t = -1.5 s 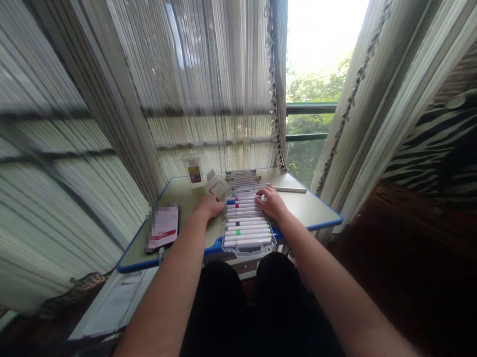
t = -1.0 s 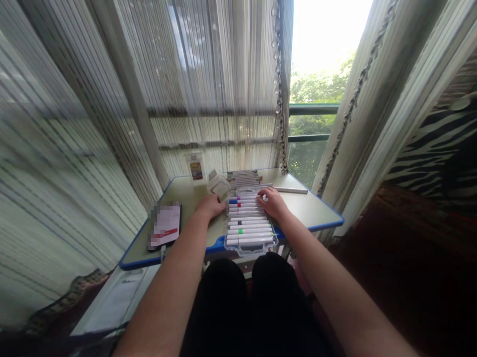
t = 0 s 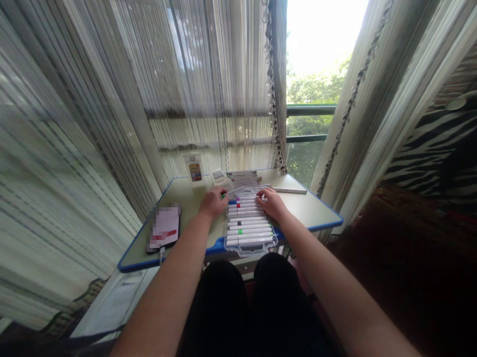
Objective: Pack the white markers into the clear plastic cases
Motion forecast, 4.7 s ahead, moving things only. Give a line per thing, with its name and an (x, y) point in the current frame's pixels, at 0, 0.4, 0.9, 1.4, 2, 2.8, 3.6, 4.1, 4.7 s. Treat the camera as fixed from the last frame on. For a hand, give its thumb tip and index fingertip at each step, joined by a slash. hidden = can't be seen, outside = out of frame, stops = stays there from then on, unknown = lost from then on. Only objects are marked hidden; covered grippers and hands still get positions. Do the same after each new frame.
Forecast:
white marker with green cap: (238, 189) (248, 194) (249, 195) (249, 194) (248, 195) (245, 197) (246, 192) stops
left hand: (227, 196)/(228, 195) (237, 197)/(239, 195) (231, 197)/(235, 191) (231, 198)/(234, 198) (229, 197)/(233, 197) (230, 198)/(234, 196) (232, 200)/(235, 200) (229, 199)/(229, 192) (231, 198)/(228, 192)
right hand: (257, 198)/(256, 198) (257, 198)/(255, 192) (259, 193)/(256, 193) (259, 195)/(254, 194) (262, 193)/(254, 192) (262, 196)/(256, 195) (259, 198)/(254, 199) (262, 195)/(257, 195) (271, 256)/(259, 224)

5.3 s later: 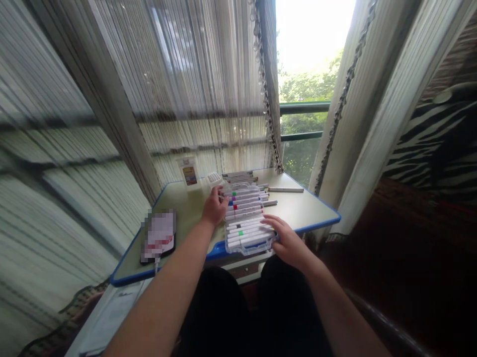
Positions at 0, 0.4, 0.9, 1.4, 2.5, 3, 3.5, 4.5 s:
flat clear marker case with handle: (248, 221) (248, 213) (249, 213) (249, 212) (247, 203) stops
right hand: (277, 244)/(259, 224) (267, 226)/(261, 218) (267, 227)/(261, 215) (267, 225)/(263, 214) (253, 196)/(259, 182) (253, 195)/(259, 181) (253, 197)/(257, 184) (252, 197)/(256, 190)

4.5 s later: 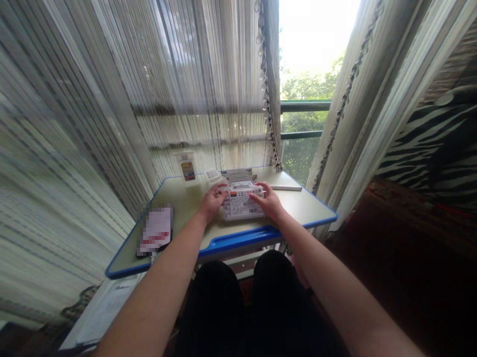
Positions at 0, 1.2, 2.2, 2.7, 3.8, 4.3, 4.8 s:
flat clear marker case with handle: (243, 202) (242, 202) (241, 202) (244, 196) (256, 170) (275, 168) (271, 172)
left hand: (230, 192)/(227, 186) (229, 189)/(227, 187) (224, 191)/(218, 194) (249, 209)/(247, 189) unknown

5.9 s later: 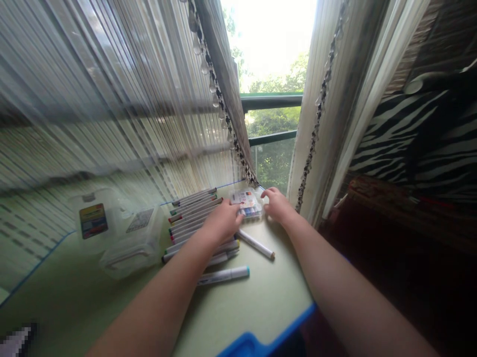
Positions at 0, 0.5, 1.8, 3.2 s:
flat clear marker case with handle: (247, 204) (252, 201) (235, 193) (244, 199)
left hand: (243, 215)/(241, 210) (249, 213)/(249, 208) (224, 212)/(225, 207) (229, 210)/(235, 206)
right hand: (267, 205)/(261, 202) (262, 198)/(262, 196) (254, 198)/(247, 191) (262, 198)/(256, 199)

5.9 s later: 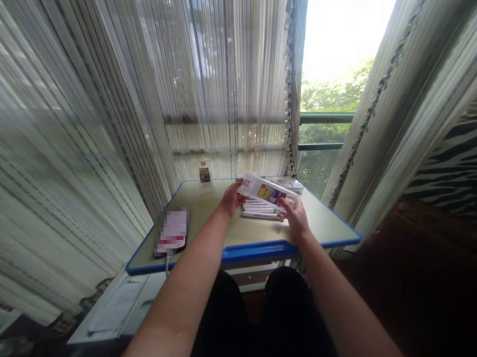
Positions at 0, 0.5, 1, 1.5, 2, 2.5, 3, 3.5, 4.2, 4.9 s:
tall clear plastic box with label: (267, 192) (264, 193) (253, 199) (256, 199) (237, 180) (234, 182) (242, 184) (243, 186) (241, 186) (248, 187)
white marker with tan end: (293, 210) (293, 210) (293, 210) (293, 210) (293, 210) (293, 210) (283, 202) (287, 188) (282, 188) (281, 194)
left hand: (243, 179)/(246, 183) (222, 178)/(245, 185) (233, 175)/(253, 181) (241, 182)/(255, 182) (226, 175)/(239, 172) (220, 172)/(230, 173) (229, 173)/(238, 172) (237, 176)/(239, 175) (230, 173)/(238, 173) (239, 174)/(246, 175)
right hand: (281, 198)/(285, 198) (283, 200)/(275, 198) (268, 210)/(275, 190) (269, 207)/(277, 189) (267, 220)/(261, 215) (265, 222)/(262, 219) (287, 205)/(284, 205) (293, 198)/(289, 196) (281, 203)/(277, 200) (276, 202)/(278, 201)

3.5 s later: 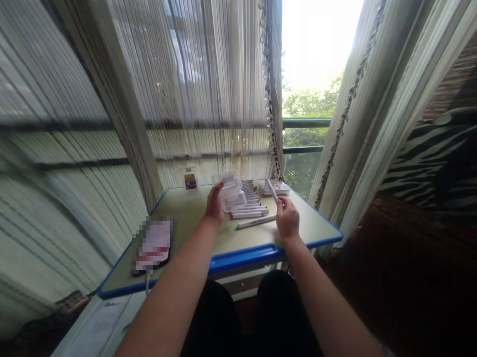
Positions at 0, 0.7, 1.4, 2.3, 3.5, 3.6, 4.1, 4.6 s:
tall clear plastic box with label: (230, 192) (228, 192) (235, 193) (238, 192) (244, 200) (245, 199) (242, 199) (241, 199)
white marker with tan end: (274, 192) (265, 194) (262, 201) (260, 198) (253, 219) stops
left hand: (223, 183)/(226, 181) (216, 180)/(224, 180) (225, 181)/(232, 181) (227, 181)/(237, 182) (240, 188)/(245, 188) (241, 188)/(245, 188) (236, 187)/(239, 187) (234, 187)/(240, 188)
right hand: (279, 201)/(276, 200) (267, 207)/(264, 205) (263, 207)/(265, 205) (266, 209)/(265, 205) (252, 215)/(248, 209) (252, 217)/(246, 211) (249, 214)/(250, 206) (247, 218)/(245, 207)

